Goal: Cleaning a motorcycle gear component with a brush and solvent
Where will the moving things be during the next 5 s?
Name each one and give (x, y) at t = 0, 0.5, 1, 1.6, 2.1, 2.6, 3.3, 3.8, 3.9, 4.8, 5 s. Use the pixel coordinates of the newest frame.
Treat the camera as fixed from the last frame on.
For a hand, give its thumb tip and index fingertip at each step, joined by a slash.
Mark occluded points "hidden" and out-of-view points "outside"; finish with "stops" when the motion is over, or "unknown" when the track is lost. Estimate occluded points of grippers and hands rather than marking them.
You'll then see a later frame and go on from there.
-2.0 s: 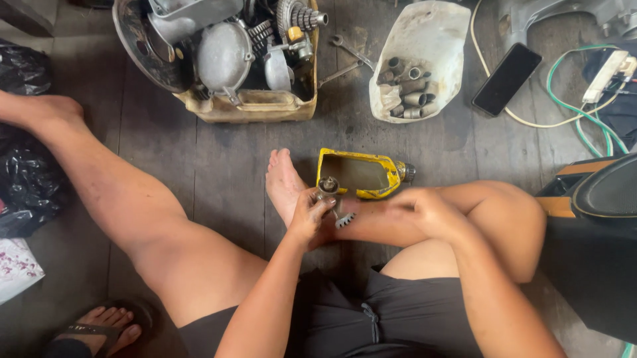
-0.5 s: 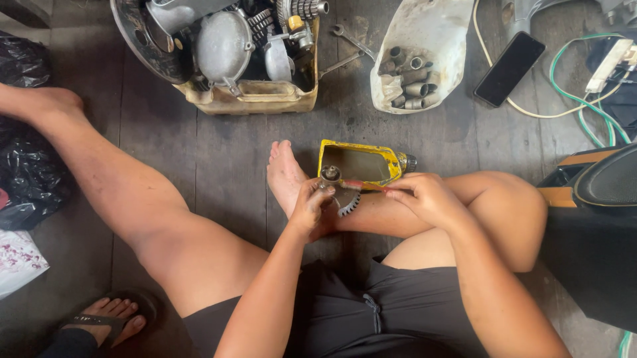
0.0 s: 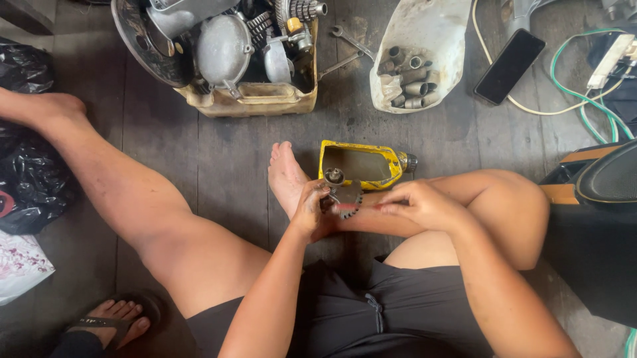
metal shaft with toothed sector gear: (340, 195) (342, 195) (343, 191) (343, 182) (333, 188) (308, 190) (306, 198) (304, 192) (303, 191) stops
red toothbrush: (366, 207) (367, 188) (371, 185) (383, 179) (361, 204) (342, 202) (343, 189) (342, 192) (348, 182) (338, 186) (324, 203)
left hand: (329, 189)/(334, 192) (334, 188)/(338, 189) (339, 189)/(342, 195) (342, 183)/(342, 194) (332, 191)/(326, 205) (307, 194)/(297, 205) (304, 191)/(294, 191) (298, 193)/(296, 196) (297, 194)/(296, 196) (299, 192)/(292, 193) (298, 189)/(294, 191)
right hand: (387, 209)/(377, 206) (385, 197)/(381, 193) (388, 188)/(388, 183) (402, 182)/(401, 176) (374, 203)/(375, 199) (357, 202)/(357, 196) (353, 190)/(355, 186) (352, 193)/(353, 189) (359, 185)/(359, 181) (352, 188)/(352, 185) (339, 202)/(338, 198)

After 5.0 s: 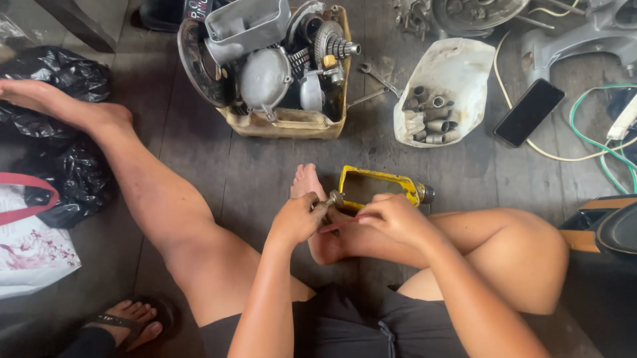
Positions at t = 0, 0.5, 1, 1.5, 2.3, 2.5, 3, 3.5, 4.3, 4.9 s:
red toothbrush: (347, 223) (361, 209) (360, 206) (356, 219) (361, 211) (353, 222) (358, 215) (358, 216) (355, 215) (349, 215)
right hand: (361, 223)/(361, 219) (368, 212)/(372, 209) (375, 208)/(377, 205) (363, 220)/(367, 219) (372, 211)/(382, 208) (361, 223)/(370, 219) (367, 217)/(377, 211) (363, 221)/(376, 213) (367, 218)/(380, 210) (359, 218)/(374, 210)

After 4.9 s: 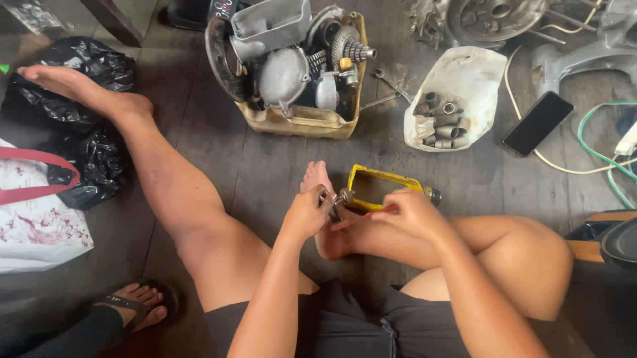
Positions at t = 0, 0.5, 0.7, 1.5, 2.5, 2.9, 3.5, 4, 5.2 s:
metal shaft with toothed sector gear: (336, 203) (336, 207) (336, 206) (339, 206) (345, 205) (343, 209) (343, 205) (344, 207) (350, 205)
red toothbrush: (362, 218) (369, 205) (368, 205) (377, 195) (367, 211) (369, 204) (376, 215) stops
left hand: (331, 199)/(327, 203) (336, 203)/(329, 206) (331, 197)/(327, 206) (345, 205)/(337, 201) (349, 218)/(334, 208) (347, 218)/(333, 206) (349, 206)/(340, 208) (346, 206)/(340, 204) (355, 214)/(350, 205)
right hand: (372, 221)/(387, 214) (383, 209)/(396, 205) (378, 209)/(391, 205) (390, 202)/(400, 205) (376, 216)/(390, 216) (384, 210)/(397, 215) (379, 219)/(395, 216) (390, 217)/(402, 213) (392, 219)/(390, 219)

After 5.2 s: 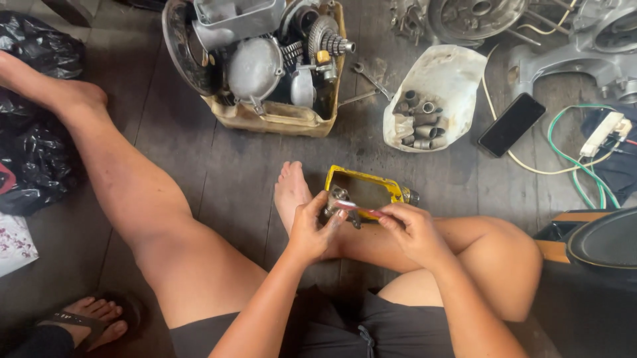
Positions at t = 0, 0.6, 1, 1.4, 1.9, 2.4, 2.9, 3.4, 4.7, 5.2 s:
metal shaft with toothed sector gear: (338, 205) (334, 201) (344, 212) (349, 220) (348, 229) (325, 222) (325, 227) (329, 220) stops
red toothbrush: (367, 211) (388, 204) (391, 192) (387, 207) (368, 219) (367, 227) (365, 234) (362, 239) (362, 215) (363, 215)
left hand: (344, 214)/(338, 205) (348, 217)/(334, 204) (351, 223)/(343, 209) (345, 221)/(354, 201) (349, 234)/(354, 211) (330, 211)/(329, 206) (315, 211)/(323, 180) (318, 210)/(331, 213) (326, 200)/(330, 211) (329, 199)/(329, 205)
right hand: (380, 219)/(379, 220) (403, 209)/(405, 214) (401, 203)/(401, 206) (401, 210)/(400, 213) (384, 223)/(379, 221) (389, 231)/(390, 231) (388, 237)/(385, 234) (383, 242)/(380, 237) (381, 223)/(380, 220) (380, 220)/(379, 220)

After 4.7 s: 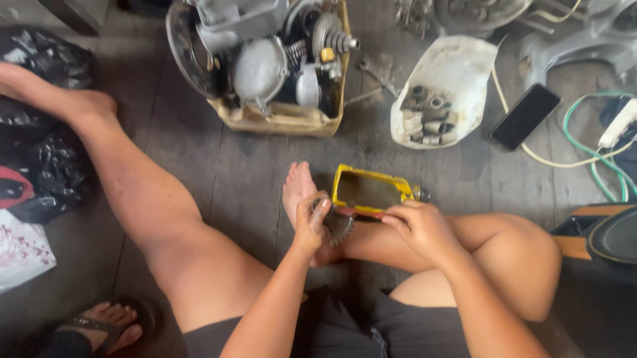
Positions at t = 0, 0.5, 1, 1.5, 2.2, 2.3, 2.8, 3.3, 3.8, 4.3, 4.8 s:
metal shaft with toothed sector gear: (332, 221) (336, 219) (337, 218) (336, 215) (333, 214) (334, 215) (336, 213) (337, 216) (337, 198) (316, 204) (322, 215)
red toothbrush: (366, 214) (367, 214) (358, 225) (360, 226) (371, 211) (365, 220) (360, 226) (358, 225) (390, 193) (366, 223) (358, 225)
left hand: (329, 200)/(334, 210) (332, 198)/(333, 204) (328, 191)/(334, 204) (332, 190)/(339, 200) (324, 189)/(330, 198) (328, 185)/(335, 194) (333, 185)/(339, 197) (329, 187)/(339, 204) (324, 168)/(340, 187) (281, 178)/(316, 192) (294, 189)/(321, 205)
right hand: (386, 222)/(385, 218) (385, 219)/(384, 218) (379, 229)/(376, 227) (377, 230)/(377, 231) (393, 219)/(390, 216) (387, 229)/(384, 224) (383, 231)/(378, 226) (380, 231)/(376, 228) (405, 209)/(406, 203) (381, 229)/(378, 225) (376, 229)/(372, 227)

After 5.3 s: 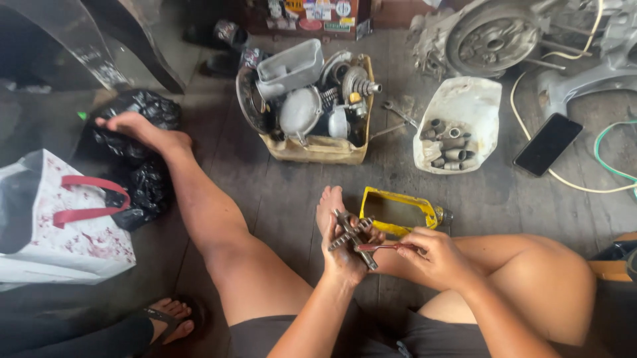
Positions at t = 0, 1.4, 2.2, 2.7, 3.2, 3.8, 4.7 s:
metal shaft with toothed sector gear: (352, 237) (358, 243) (358, 245) (349, 245) (368, 239) (401, 242) (333, 220)
red toothbrush: (385, 247) (387, 246) (387, 252) (397, 259) (406, 229) (433, 227) (390, 227)
left hand: (329, 212)/(351, 224) (101, 123)/(101, 120) (107, 125)/(108, 122) (112, 129)/(110, 123) (199, 157)/(186, 147) (393, 225)/(360, 210) (334, 200)/(334, 205)
right hand: (402, 253)/(401, 249) (400, 252)/(401, 250) (399, 255)/(400, 255) (404, 271)/(409, 266) (408, 245)/(400, 255) (420, 249)/(425, 254) (398, 243)/(396, 242)

